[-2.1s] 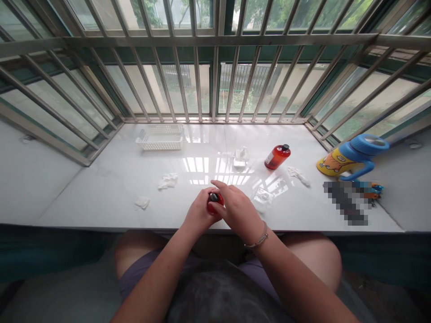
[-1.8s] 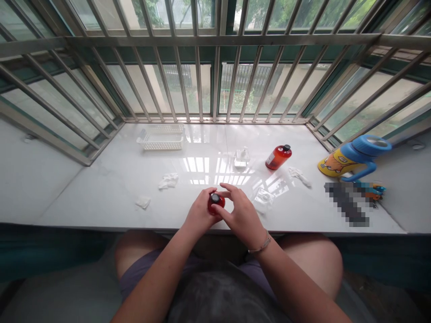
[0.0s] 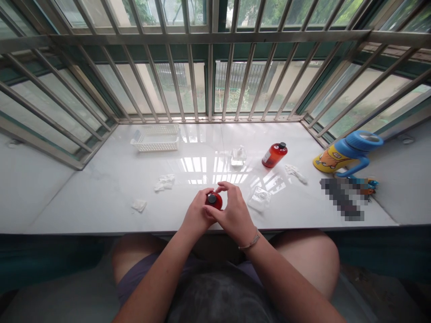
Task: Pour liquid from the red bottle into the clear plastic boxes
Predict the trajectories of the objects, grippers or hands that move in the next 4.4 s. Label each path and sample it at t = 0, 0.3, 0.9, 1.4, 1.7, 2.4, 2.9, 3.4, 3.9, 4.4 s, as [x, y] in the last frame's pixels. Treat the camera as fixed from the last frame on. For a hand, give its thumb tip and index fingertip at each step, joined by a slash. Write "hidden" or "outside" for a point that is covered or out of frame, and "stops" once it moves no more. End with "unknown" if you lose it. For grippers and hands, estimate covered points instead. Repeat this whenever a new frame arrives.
right hand: [207, 206]/[218, 184] [215, 209]/[224, 188] [215, 209]/[222, 191] [213, 210]/[215, 187] [212, 211]/[214, 187] [212, 205]/[216, 184] [212, 208]/[213, 185] [210, 205]/[218, 189] [215, 205]/[213, 196] [214, 207]/[217, 192]

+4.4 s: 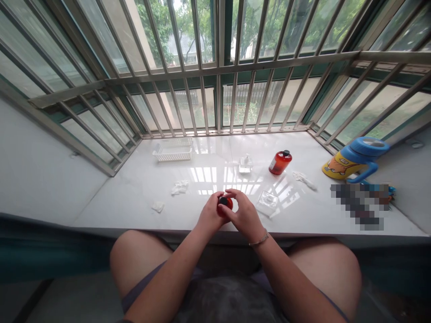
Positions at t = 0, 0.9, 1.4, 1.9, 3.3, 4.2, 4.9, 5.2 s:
red bottle with black cap: [225, 205] [227, 198] [275, 169] [287, 172] stops
clear plastic dispenser box: [268, 205] [268, 205] [268, 205] [268, 205] [268, 205] [255, 209] [249, 213] [247, 212]
white pump head with tube: [305, 181] [305, 181] hidden hidden [288, 197] [258, 203] [250, 207] [249, 206]
left hand: [232, 214]/[224, 194] [210, 221]/[205, 213] [207, 219]/[205, 222] [206, 218]/[205, 220] [202, 220]/[204, 221] [221, 228]/[222, 217] [251, 220]/[247, 192] [250, 219]/[243, 189]
right hand: [223, 205]/[226, 191] [228, 192]/[236, 185] [274, 162]/[289, 156] [304, 165]/[313, 162] [289, 202]/[297, 188] [258, 207]/[257, 192] [251, 217]/[260, 202] [252, 215]/[259, 201]

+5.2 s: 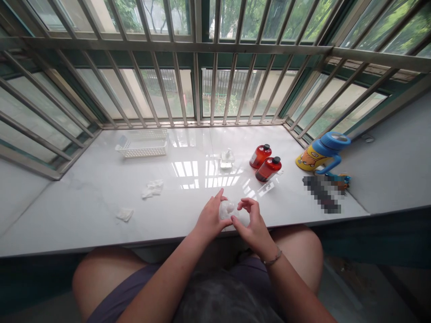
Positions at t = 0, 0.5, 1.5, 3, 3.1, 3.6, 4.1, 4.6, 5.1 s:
clear plastic dispenser box: [229, 212] [229, 213] [229, 212] [275, 186] [274, 186] [278, 186] stops
white pump head with tube: [231, 207] [231, 207] [231, 207] [279, 180] [278, 181] [282, 182] stops
left hand: [232, 220]/[224, 188] [235, 221]/[224, 188] [236, 222]/[225, 188] [188, 238]/[191, 232] [172, 255]/[179, 247] [118, 289]/[129, 276] [125, 280]/[132, 273] [128, 204]/[132, 201] [152, 193]/[154, 188]
right hand: [234, 217]/[241, 201] [238, 220]/[244, 201] [238, 219]/[245, 201] [275, 183]/[293, 177] [277, 183]/[294, 177] [247, 176]/[256, 167] [224, 156]/[231, 148] [224, 157]/[230, 150] [225, 157]/[229, 151]

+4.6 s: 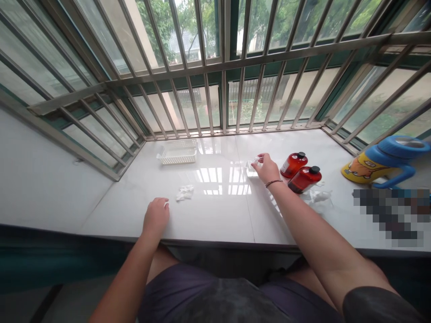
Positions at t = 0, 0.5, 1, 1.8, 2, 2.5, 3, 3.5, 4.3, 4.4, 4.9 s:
crumpled white tissue: [185, 193] [187, 191] [212, 186] [217, 192] [222, 198] [218, 188] [220, 197] [239, 199] [265, 199] [269, 199] [177, 181]
left hand: [166, 204]/[170, 202] [185, 197]/[186, 192] [208, 188]/[211, 190] [215, 193]/[215, 192] [217, 200]/[219, 199] [214, 190]/[217, 189] [214, 203]/[220, 201] [236, 204]/[240, 204] unknown

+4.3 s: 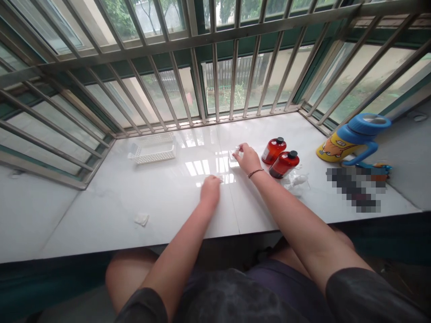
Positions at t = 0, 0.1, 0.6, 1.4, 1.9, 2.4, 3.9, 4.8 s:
clear plastic dispenser box: [234, 161] [234, 161] [234, 161] [218, 202] [220, 213] stops
white pump head with tube: [236, 152] [236, 152] [236, 152] [220, 193] [218, 208] [218, 209] stops
crumpled white tissue: [246, 191] [250, 190] [153, 183] [139, 191] stops
right hand: [235, 155]/[238, 150] [235, 155]/[238, 150] [235, 156]/[238, 150] [216, 197]/[221, 186] [216, 212]/[221, 206] [217, 213]/[219, 206] [223, 224]/[226, 199] [219, 220]/[227, 193]

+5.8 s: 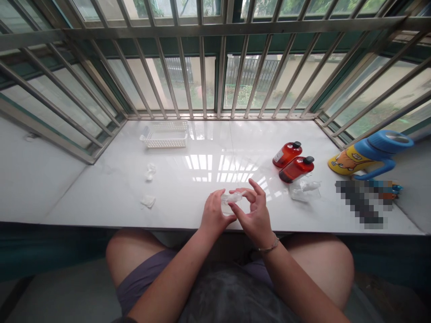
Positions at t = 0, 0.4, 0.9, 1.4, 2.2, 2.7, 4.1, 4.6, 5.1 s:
white pump head with tube: [235, 197] [237, 198] [237, 198] [237, 198] [238, 197] [247, 194] [197, 217] [142, 207] [136, 206]
left hand: [235, 210]/[225, 191] [232, 211]/[226, 191] [233, 212]/[226, 191] [233, 211]/[226, 191] [233, 212]/[225, 191] [236, 212]/[225, 191] [200, 219]/[195, 216] [137, 214]/[132, 211] [131, 213]/[129, 209]
right hand: [231, 203]/[248, 180] [234, 204]/[251, 181] [233, 204]/[249, 179] [233, 203]/[251, 179] [229, 201]/[251, 175] [236, 198]/[257, 179] [207, 216]/[195, 209] [215, 221]/[211, 208] [239, 208]/[235, 202]

